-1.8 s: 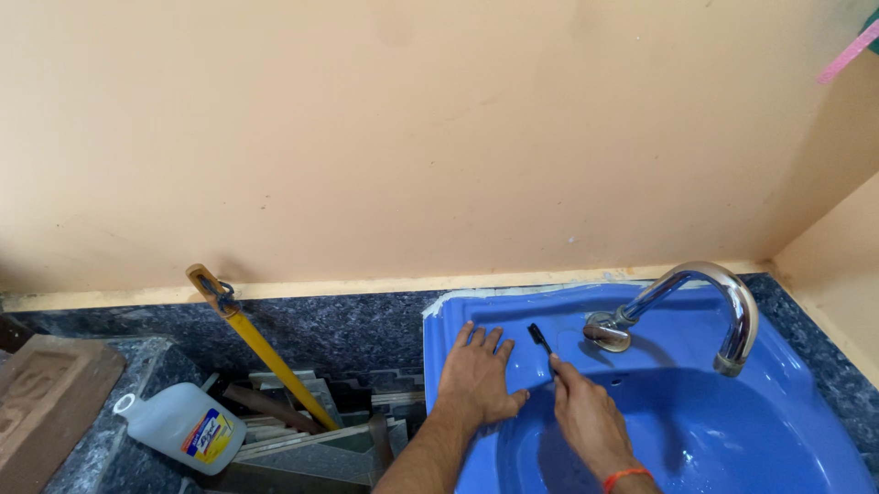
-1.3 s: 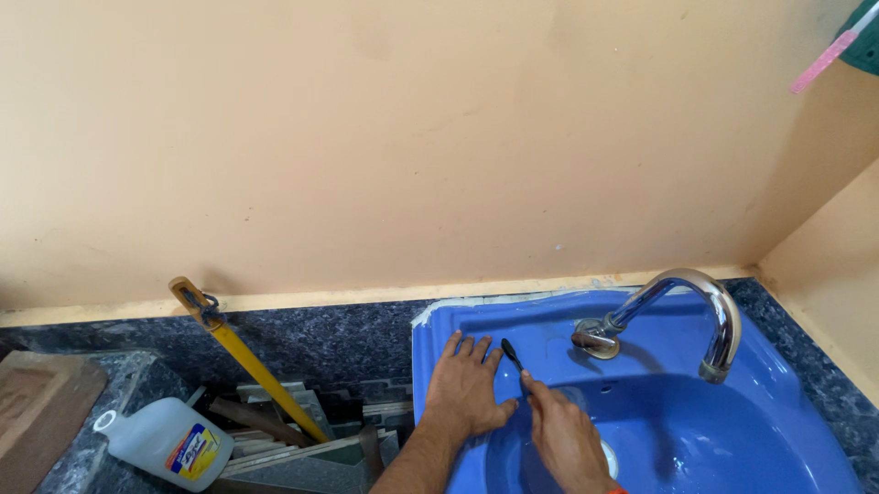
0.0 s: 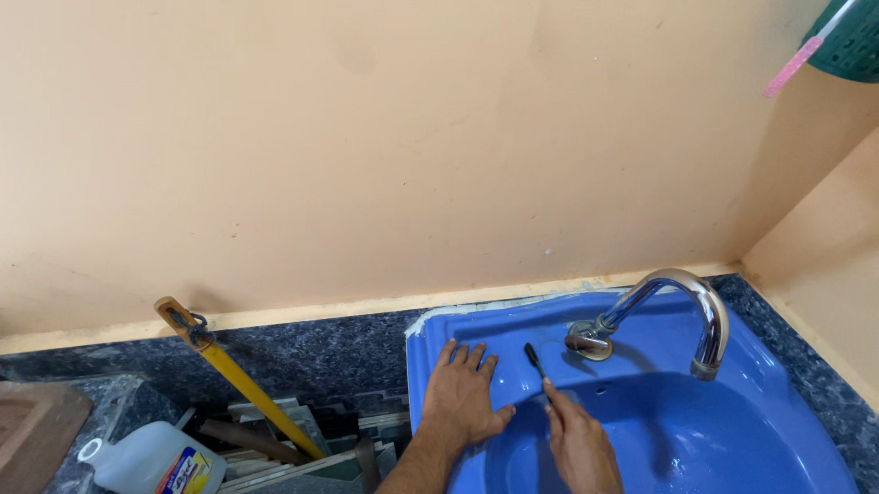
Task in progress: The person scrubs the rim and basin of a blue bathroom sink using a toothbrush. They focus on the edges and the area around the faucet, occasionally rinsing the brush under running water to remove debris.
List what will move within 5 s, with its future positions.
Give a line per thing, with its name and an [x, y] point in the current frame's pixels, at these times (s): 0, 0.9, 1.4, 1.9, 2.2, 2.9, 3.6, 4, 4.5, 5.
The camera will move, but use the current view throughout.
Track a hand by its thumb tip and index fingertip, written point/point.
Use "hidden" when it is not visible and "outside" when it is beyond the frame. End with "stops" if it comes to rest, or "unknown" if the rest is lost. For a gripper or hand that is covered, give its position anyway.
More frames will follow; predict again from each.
black and green toothbrush: [544, 379] [602, 380] [629, 374] [623, 381] [584, 401] [529, 395] [539, 383] [532, 388] [534, 386] [539, 383]
right hand: [549, 407]/[548, 380] [608, 404]/[606, 378] [631, 390]/[633, 372] [621, 407]/[624, 388] [582, 439]/[588, 413] [528, 421]/[534, 395] [537, 406]/[542, 381] [532, 413]/[537, 388] [536, 410]/[542, 382] [543, 417]/[546, 384]

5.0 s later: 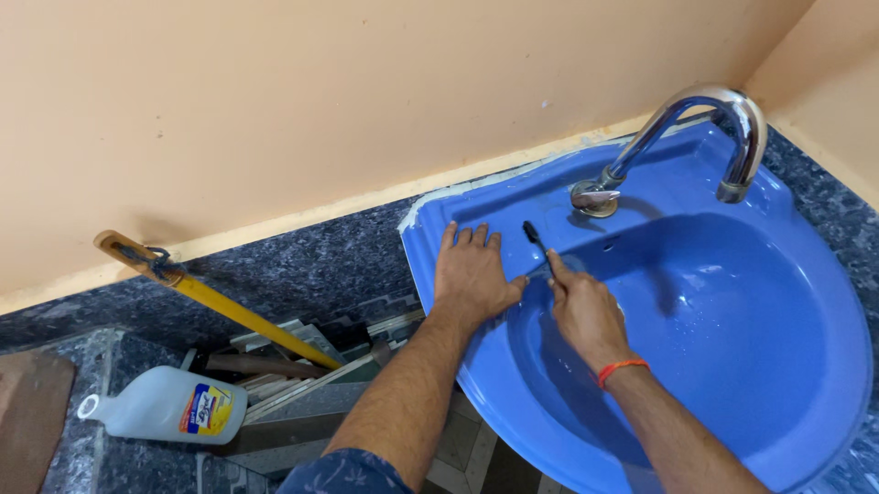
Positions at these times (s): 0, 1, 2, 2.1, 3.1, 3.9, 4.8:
black and green toothbrush: [545, 254] [562, 252] [587, 230] [584, 229] [545, 232] [520, 248] [570, 242]
right hand: [555, 285]/[553, 254] [571, 285]/[568, 255] [592, 263]/[589, 234] [587, 260]/[585, 233] [565, 265]/[550, 234] [536, 281]/[526, 248] [581, 283]/[580, 246]

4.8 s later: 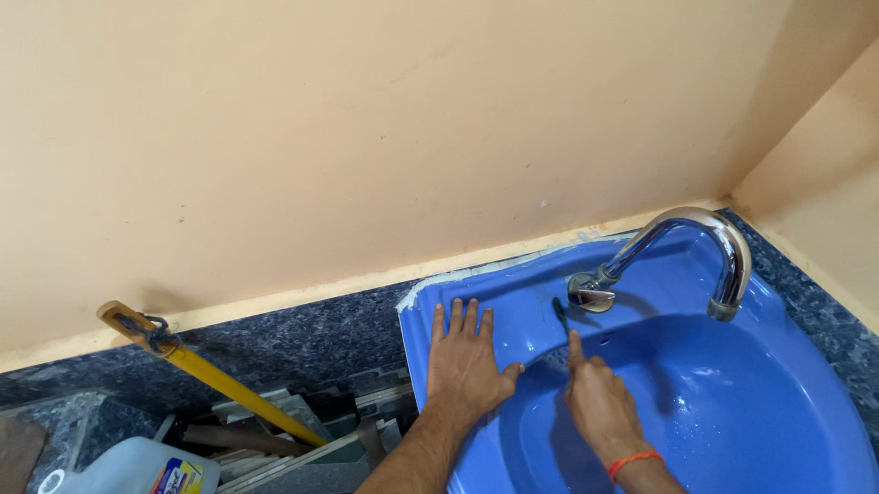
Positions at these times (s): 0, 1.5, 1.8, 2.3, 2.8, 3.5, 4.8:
black and green toothbrush: [567, 329] [483, 333] [503, 388] [557, 363] [590, 343] [617, 361] hidden
left hand: [519, 368]/[484, 307] [468, 333]/[443, 296] [481, 335]/[460, 296] [532, 362]/[499, 314] [529, 371]/[529, 319] [598, 351]/[621, 324] [634, 337]/[638, 325]
right hand: [578, 374]/[577, 333] [497, 370]/[496, 340] [520, 415]/[509, 391] [572, 405]/[564, 369] [600, 380]/[598, 351] [611, 376]/[620, 353] [614, 339]/[618, 332]

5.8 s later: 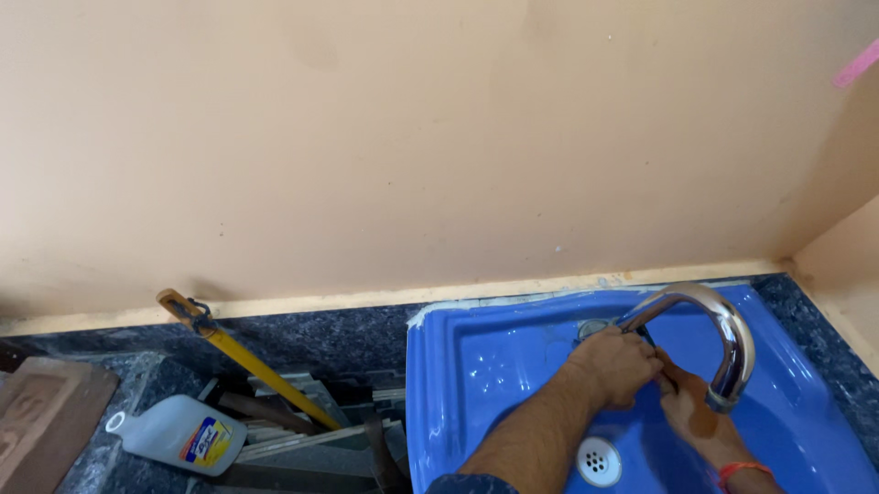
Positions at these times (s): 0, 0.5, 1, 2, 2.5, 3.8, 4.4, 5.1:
black and green toothbrush: [657, 360] [701, 369] [711, 355] [680, 356] [663, 366] [689, 370] stops
left hand: [628, 393]/[645, 373] [630, 398]/[642, 374] [626, 397]/[625, 382] stops
right hand: [662, 379]/[657, 361] [696, 386]/[697, 361] [711, 379]/[722, 372] [685, 379]/[686, 366] [673, 384]/[672, 376] [693, 397]/[697, 390] [697, 409]/[698, 396] [702, 411]/[704, 392]

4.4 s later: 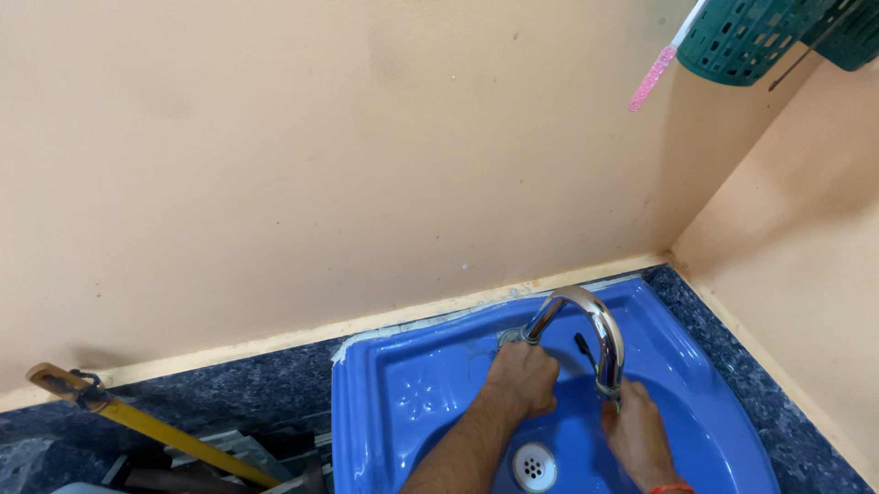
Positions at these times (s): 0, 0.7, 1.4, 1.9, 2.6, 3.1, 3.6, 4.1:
black and green toothbrush: [595, 366] [597, 364] [615, 365] [634, 369] [633, 342] [659, 355] [654, 378] [629, 358]
left hand: [544, 399]/[535, 386] [543, 396]/[535, 384] [544, 394]/[537, 382] [546, 396]/[538, 384] [575, 397]/[577, 372] [582, 399]/[580, 373] [585, 411]/[591, 368] [588, 399]/[590, 368]
right hand: [606, 400]/[606, 387] [612, 401]/[612, 383] [622, 375]/[622, 363] [626, 368]/[628, 359] [640, 359]/[642, 351] [664, 374]/[668, 366] [655, 402]/[658, 391] [634, 379]/[636, 370]

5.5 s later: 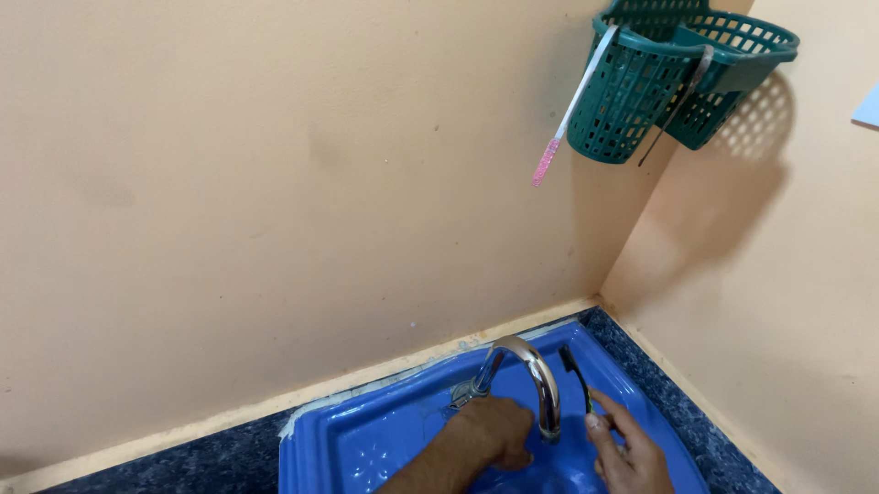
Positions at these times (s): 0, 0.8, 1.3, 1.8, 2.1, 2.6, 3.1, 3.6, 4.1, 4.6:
black and green toothbrush: [586, 395] [583, 399] [562, 398] [562, 397] [557, 390] [573, 400] [575, 391] [567, 388] [580, 366] [584, 380]
left hand: [523, 461]/[513, 440] [513, 375]/[521, 359] [518, 363]/[518, 355] [525, 359]/[518, 354] [517, 358]/[515, 354] [532, 351]/[517, 348] [532, 349]/[517, 348] [532, 351]/[519, 349] [521, 356]/[518, 344] [524, 351]/[515, 346]
right hand: [589, 416]/[591, 395] [588, 433]/[579, 389] [568, 426]/[564, 385] [569, 426]/[566, 383] [559, 409]/[563, 375] [579, 419]/[580, 391] [571, 399]/[575, 389] [558, 396]/[567, 387] [572, 377]/[582, 371] [570, 385]/[580, 382]

